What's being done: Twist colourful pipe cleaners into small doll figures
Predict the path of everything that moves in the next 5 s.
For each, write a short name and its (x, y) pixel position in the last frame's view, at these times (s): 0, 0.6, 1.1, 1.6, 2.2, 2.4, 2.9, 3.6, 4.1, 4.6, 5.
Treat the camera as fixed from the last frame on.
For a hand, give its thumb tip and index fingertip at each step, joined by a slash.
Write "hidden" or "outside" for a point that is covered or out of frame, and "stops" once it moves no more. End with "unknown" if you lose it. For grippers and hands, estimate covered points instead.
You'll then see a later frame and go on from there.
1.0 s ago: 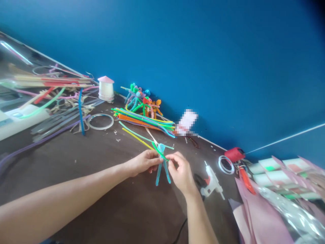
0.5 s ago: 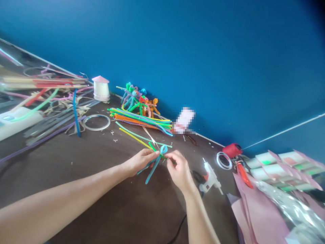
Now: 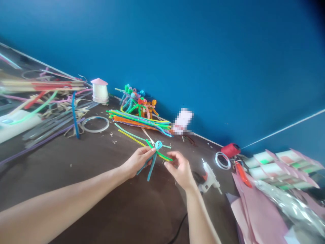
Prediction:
light blue pipe cleaner doll: (155, 156) (158, 161) (158, 160) (156, 157) (159, 160) (159, 160) (159, 161) (159, 160) (159, 160) (159, 171) (159, 170)
short green pipe cleaner: (159, 154) (159, 155) (159, 156) (161, 155) (161, 156) (161, 157) (161, 158) (162, 157) (161, 157) (160, 162) (159, 160)
left hand: (156, 149)/(154, 158) (161, 158)/(161, 158) (161, 156)/(162, 157) (159, 152)/(158, 156) (160, 157)/(162, 159) (160, 156)/(162, 160) (160, 157)/(162, 160) (161, 158)/(162, 161) (160, 156)/(160, 161) (161, 168)/(160, 174) (161, 165)/(159, 173)
right hand: (167, 162)/(167, 155) (167, 159)/(164, 160) (166, 159)/(163, 160) (168, 160)/(167, 156) (167, 159)/(165, 160) (166, 159)/(164, 161) (166, 159)/(164, 162) (166, 159)/(165, 162) (165, 160)/(164, 163) (166, 168)/(164, 168) (170, 167)/(165, 170)

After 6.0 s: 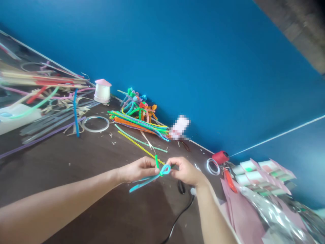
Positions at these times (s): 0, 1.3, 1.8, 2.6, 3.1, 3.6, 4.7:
light blue pipe cleaner doll: (158, 176) (154, 161) (156, 160) (154, 162) (157, 165) (155, 164) (157, 168)
short green pipe cleaner: (158, 166) (156, 157) (158, 158) (157, 158) (158, 161) (157, 160) (155, 163)
left hand: (161, 172)/(158, 180) (156, 156)/(154, 161) (158, 158)/(157, 159) (155, 157)/(154, 158) (160, 163)/(160, 160) (158, 161)/(156, 163) (158, 168)/(155, 169)
right hand: (167, 171)/(164, 173) (163, 159)/(159, 163) (162, 160)/(159, 160) (161, 162)/(158, 158) (162, 161)/(161, 162) (160, 162)/(159, 164) (161, 169)/(160, 171)

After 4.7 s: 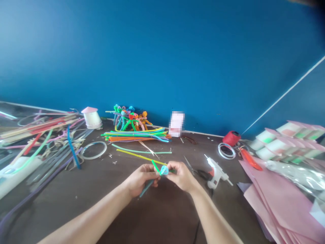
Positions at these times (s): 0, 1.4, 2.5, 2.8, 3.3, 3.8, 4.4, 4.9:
light blue pipe cleaner doll: (160, 174) (168, 183) (156, 170) stops
short green pipe cleaner: (157, 169) (163, 176) (157, 164) stops
left hand: (161, 174)/(159, 176) (161, 182)/(163, 184) (158, 167)/(157, 167) (159, 167)/(160, 165) (159, 168)/(161, 168) (159, 168)/(157, 169) (160, 169)/(161, 167) (160, 167)/(162, 169)
right hand: (165, 173)/(165, 176) (164, 173)/(166, 179) (162, 165)/(160, 167) (165, 165)/(164, 165) (164, 164)/(164, 168) (163, 168)/(161, 170) stops

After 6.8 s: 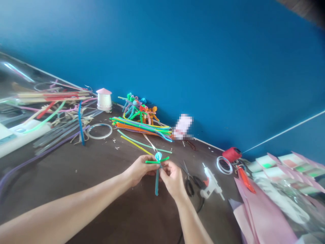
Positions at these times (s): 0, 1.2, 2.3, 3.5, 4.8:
light blue pipe cleaner doll: (158, 168) (159, 169) (157, 171) (158, 171) (143, 153)
short green pipe cleaner: (157, 162) (158, 162) (156, 162) (159, 165) (146, 148)
yellow pipe cleaner: (142, 148) (142, 148) (142, 148) (142, 148) (149, 148)
left hand: (161, 165)/(158, 162) (162, 165)/(160, 169) (160, 165)/(156, 169) (163, 166)/(161, 170) (145, 143)/(151, 156)
right hand: (160, 168)/(158, 167) (165, 166)/(163, 165) (162, 167)/(159, 169) (166, 165)/(164, 159) (174, 164)/(171, 164)

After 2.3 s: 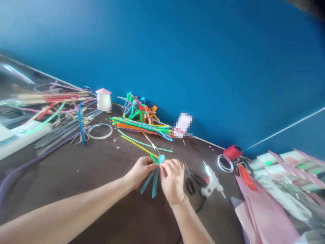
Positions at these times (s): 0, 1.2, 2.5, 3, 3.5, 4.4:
light blue pipe cleaner doll: (157, 169) (159, 170) (143, 152) (145, 155) (153, 162) (154, 168)
short green pipe cleaner: (156, 161) (160, 164) (146, 147) (147, 149) (154, 159) (154, 164)
yellow pipe cleaner: (144, 148) (144, 148) (150, 147) (154, 146) (157, 139) (187, 165)
left hand: (161, 164)/(157, 168) (163, 165)/(162, 169) (145, 142)/(151, 155) (141, 141)/(154, 159) (156, 155)/(158, 163) (158, 165)/(156, 172)
right hand: (163, 166)/(160, 168) (167, 164)/(165, 158) (174, 162)/(171, 162) (173, 162)/(170, 159) (171, 161)/(170, 164) (169, 165)/(171, 165)

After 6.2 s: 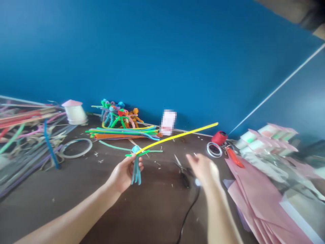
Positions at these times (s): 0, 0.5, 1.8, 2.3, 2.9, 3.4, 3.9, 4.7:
light blue pipe cleaner doll: (136, 161) (137, 161) (140, 163) (140, 163) (140, 163) (137, 163) (141, 164) (144, 169)
short green pipe cleaner: (137, 155) (140, 154) (140, 157) (140, 156) (143, 158) (141, 156) (141, 158) (140, 163)
yellow pipe cleaner: (176, 136) (188, 172) (161, 183) (160, 183) (165, 188) (152, 190) (191, 165) (184, 175)
white hot glue gun: (204, 168) (204, 165) (164, 157) (164, 157) (195, 156) (187, 162) stops
left hand: (136, 157)/(137, 157) (137, 155)/(140, 156) (142, 156)/(144, 163) (141, 155)/(143, 163) (143, 156)/(142, 163) (139, 154)/(137, 159) (143, 157)/(144, 162) (145, 163)/(147, 166)
right hand: (188, 158)/(193, 164) (203, 170)/(204, 174) (171, 168)/(174, 162) (170, 168)/(174, 163) (195, 160)/(199, 161) (146, 171)/(144, 162) (153, 159)/(152, 159) (151, 165)/(150, 169)

